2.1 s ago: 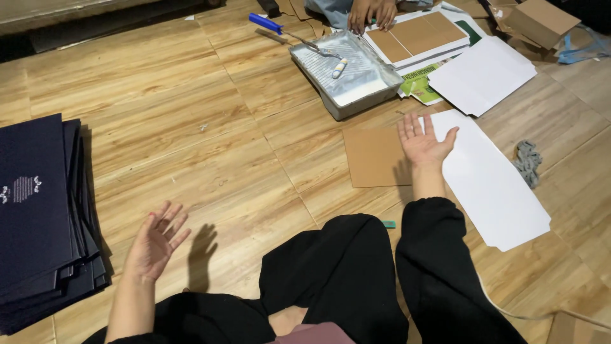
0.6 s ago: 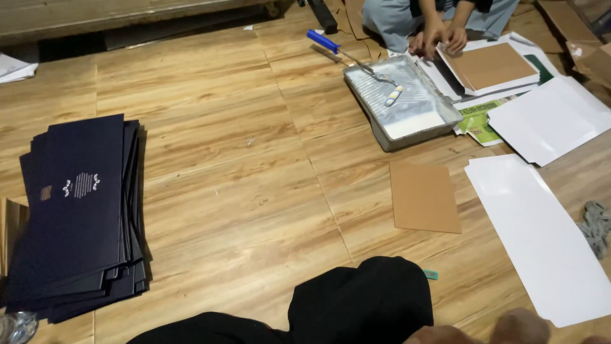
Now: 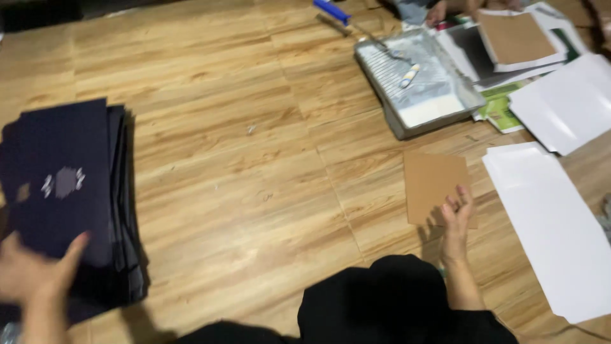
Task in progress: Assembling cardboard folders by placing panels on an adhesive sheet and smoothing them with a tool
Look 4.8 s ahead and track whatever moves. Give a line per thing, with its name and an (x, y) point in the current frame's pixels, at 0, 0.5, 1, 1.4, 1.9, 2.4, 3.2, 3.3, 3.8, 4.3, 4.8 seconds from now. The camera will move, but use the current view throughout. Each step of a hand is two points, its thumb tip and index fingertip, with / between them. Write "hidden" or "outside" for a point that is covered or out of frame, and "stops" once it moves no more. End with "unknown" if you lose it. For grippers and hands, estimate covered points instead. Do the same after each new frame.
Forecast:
navy-edged folder sheet with three brown cardboard panels: (516, 39) (516, 39) (516, 39) (274, 136) (259, 189) (262, 202) (249, 205) (249, 207) (244, 197) (245, 202) (245, 202)
small green smoothing tool: (443, 268) (443, 268) (443, 268) (443, 268) (443, 268) (443, 268) (443, 268) (443, 268) (436, 242) (428, 214) (308, 229)
left hand: (87, 242)/(40, 238) (152, 254)/(132, 241) (194, 257)/(183, 236) (269, 187)/(258, 170) (280, 242)/(266, 221) (271, 240)/(281, 211) (270, 198)/(284, 161) (273, 207)/(290, 165) (305, 238)/(308, 205) (292, 219)/(300, 203) (290, 217)/(297, 204)
right hand: (440, 208)/(458, 189) (379, 224)/(393, 202) (443, 218)/(457, 220) (349, 177)/(353, 161) (313, 230)/(332, 217) (313, 246)/(326, 228) (304, 252)/(309, 213) (304, 253)/(309, 215) (387, 240)/(387, 218) (419, 226)/(428, 218) (319, 240)/(310, 225)

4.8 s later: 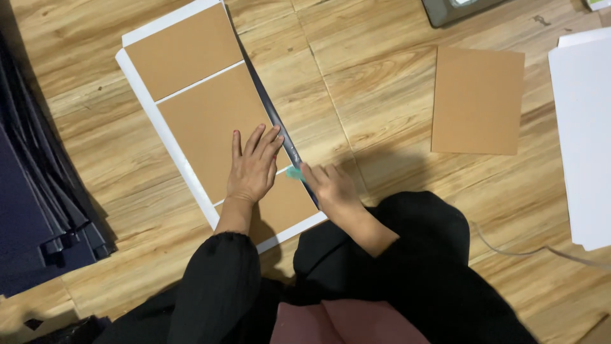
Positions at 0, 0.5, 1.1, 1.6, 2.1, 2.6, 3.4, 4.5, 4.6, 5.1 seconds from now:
navy-edged folder sheet with three brown cardboard panels: (221, 129) (215, 129) (206, 119) (203, 123) (206, 126) (206, 125) (211, 136) (238, 158) (246, 164) (289, 163)
small green smoothing tool: (299, 176) (305, 203) (261, 115) (251, 93) (242, 53) (230, 38) (243, 67) (365, 160) (386, 167) (397, 161)
left hand: (274, 159)/(283, 140) (275, 158)/(284, 138) (275, 163)/(284, 146) (274, 163)/(282, 148) (275, 166)/(284, 143) (276, 166)/(283, 142) (278, 167)/(285, 145) (291, 182)/(311, 165) (301, 174)/(313, 167) (273, 192)/(286, 167)
right hand: (314, 186)/(301, 169) (320, 204)/(312, 194) (274, 128)/(262, 107) (262, 106)/(256, 84) (251, 67)/(248, 42) (244, 56)/(237, 28) (255, 73)/(252, 58) (360, 189)/(375, 169) (373, 168)/(403, 146) (384, 147)/(399, 129)

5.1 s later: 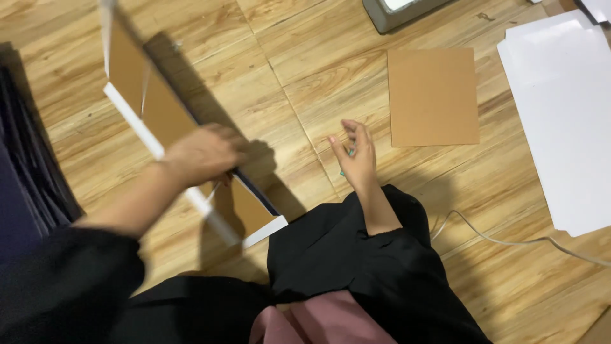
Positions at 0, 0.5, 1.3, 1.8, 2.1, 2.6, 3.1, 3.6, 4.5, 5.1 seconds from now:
navy-edged folder sheet with three brown cardboard panels: (177, 134) (124, 103) (190, 145) (186, 140) (184, 144) (177, 145) (177, 144) (175, 146) (182, 149) (186, 151)
small green smoothing tool: (347, 162) (347, 162) (347, 162) (347, 162) (347, 162) (244, 145) (237, 144) (205, 89) (159, 62) (141, 48)
left hand: (228, 187)/(238, 163) outside (193, 144)/(227, 90) (211, 151)/(218, 108) (246, 164)/(239, 129) (218, 152)/(223, 130) (216, 150)/(221, 132) (215, 153)/(220, 136) (217, 155)/(219, 133) (222, 161)/(226, 136)
right hand: (330, 140)/(343, 122) (329, 147)/(279, 154) (264, 194)/(257, 162) (262, 187)/(253, 169) (264, 180)/(264, 169) (259, 153)/(247, 143) (251, 156)/(246, 150) (216, 110)/(215, 94) (180, 75)/(166, 59) (162, 58)/(153, 46)

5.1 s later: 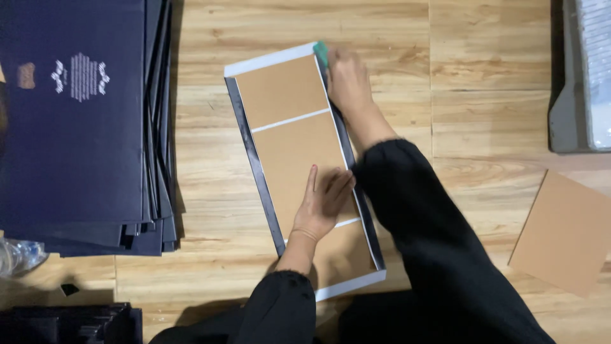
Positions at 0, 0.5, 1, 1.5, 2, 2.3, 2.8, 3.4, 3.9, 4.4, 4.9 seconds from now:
navy-edged folder sheet with three brown cardboard panels: (304, 172) (304, 174) (309, 176) (306, 178) (320, 157) (321, 201) (320, 213) (322, 225) (310, 224) (306, 215) (303, 221)
small green smoothing tool: (323, 55) (328, 142) (361, 237) (366, 279) (442, 243) (501, 254) (521, 269) (521, 269) (471, 224) (413, 200) (407, 251)
left hand: (335, 198)/(354, 178) (337, 192)/(350, 178) (329, 192)/(346, 164) (284, 204)/(254, 195) (283, 172)/(270, 161) (292, 176)/(298, 157) (371, 201)/(406, 176) (402, 220)/(419, 218) (402, 253)/(413, 219) (401, 245)/(411, 214) (398, 245)/(413, 216)
right hand: (331, 70)/(331, 56) (342, 151)/(334, 135) (375, 248)/(363, 232) (372, 282)/(370, 264) (435, 256)/(435, 245) (492, 256)/(506, 249) (408, 235)/(436, 223) (397, 256)/(420, 239) (456, 221)/(466, 208) (407, 200)/(408, 187) (407, 256)/(406, 241)

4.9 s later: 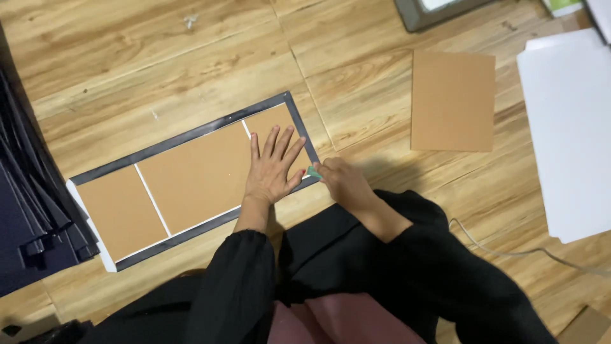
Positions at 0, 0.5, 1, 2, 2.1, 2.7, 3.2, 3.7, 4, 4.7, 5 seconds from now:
navy-edged folder sheet with three brown cardboard panels: (202, 182) (204, 177) (206, 183) (196, 150) (195, 144) (225, 186) (220, 185) stops
small green smoothing tool: (315, 173) (291, 92) (335, 183) (396, 152) (396, 152) (396, 152) (396, 152) (362, 134) (341, 122) (325, 190) (323, 122)
left hand: (305, 171)/(306, 139) (306, 171)/(295, 135) (301, 182)/(319, 144) unknown
right hand: (320, 178)/(315, 165) (290, 102)/(289, 87) (337, 188)/(335, 178) (421, 128)/(356, 130) (426, 131)/(361, 127) (320, 182)/(333, 145) (316, 183)/(319, 146) (363, 150)/(385, 136) (335, 135)/(340, 115) (342, 198)/(334, 188) (318, 135)/(322, 114)

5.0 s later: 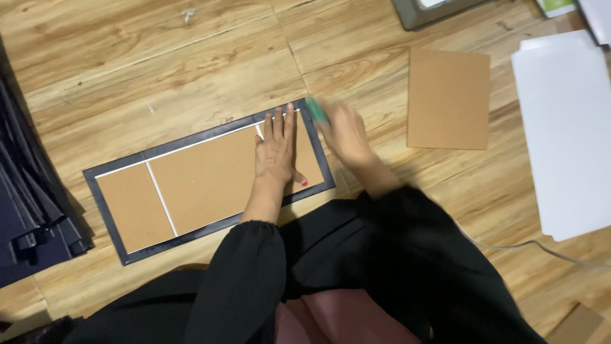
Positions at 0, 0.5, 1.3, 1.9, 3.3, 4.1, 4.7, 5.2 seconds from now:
navy-edged folder sheet with three brown cardboard panels: (214, 181) (215, 183) (212, 178) (220, 135) (213, 130) (222, 136) (221, 102) (228, 159)
small green smoothing tool: (318, 113) (322, 192) (298, 121) (299, 150) (216, 69) (297, 177) (338, 158) (390, 118)
left hand: (304, 183)/(290, 106) (301, 195)/(296, 123) (263, 180)/(220, 143) (230, 179)/(196, 120) (260, 203)/(226, 140) (265, 204)/(221, 144) (172, 120)/(165, 117) (237, 109)/(218, 74)
right hand: (313, 127)/(317, 105) (338, 195)/(341, 187) (304, 124)/(305, 111) (305, 155)/(306, 139) (240, 79)/(242, 75) (305, 180)/(301, 166) (354, 151)/(347, 135) (383, 116)/(390, 102)

